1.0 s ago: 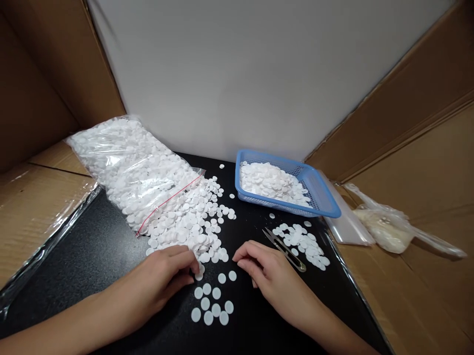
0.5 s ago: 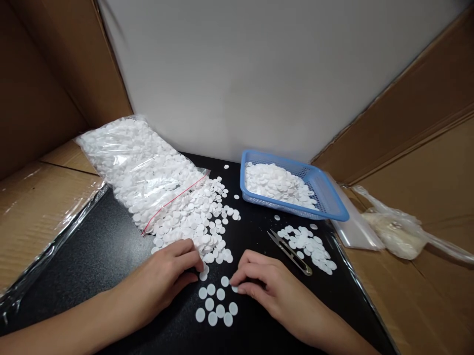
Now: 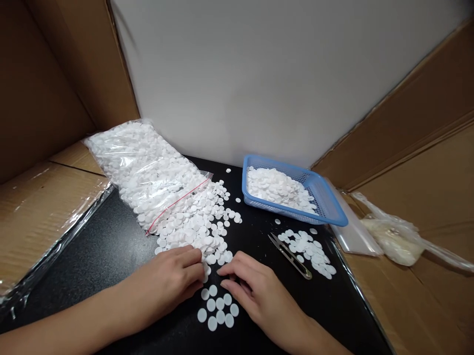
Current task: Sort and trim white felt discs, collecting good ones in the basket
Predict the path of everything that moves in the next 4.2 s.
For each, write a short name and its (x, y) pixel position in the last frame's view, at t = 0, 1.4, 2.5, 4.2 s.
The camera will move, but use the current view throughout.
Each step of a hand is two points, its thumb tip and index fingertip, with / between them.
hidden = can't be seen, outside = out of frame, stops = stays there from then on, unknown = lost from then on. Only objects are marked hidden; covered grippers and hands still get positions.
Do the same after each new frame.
white felt disc: (206, 270) (214, 289) (214, 285) (214, 285)
left hand: (199, 278)/(198, 289) (201, 276)/(204, 293) (207, 266)/(200, 280) unknown
right hand: (224, 281)/(218, 281) (224, 284)/(221, 297) (225, 283)/(228, 294) (231, 280)/(224, 279)

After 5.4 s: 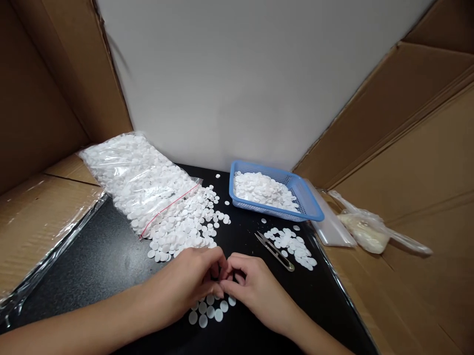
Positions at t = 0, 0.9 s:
metal thread snips: (276, 252) (272, 243)
left hand: (217, 289)/(222, 281) (241, 275)/(231, 255)
right hand: (222, 283)/(225, 289) (276, 249)/(277, 246)

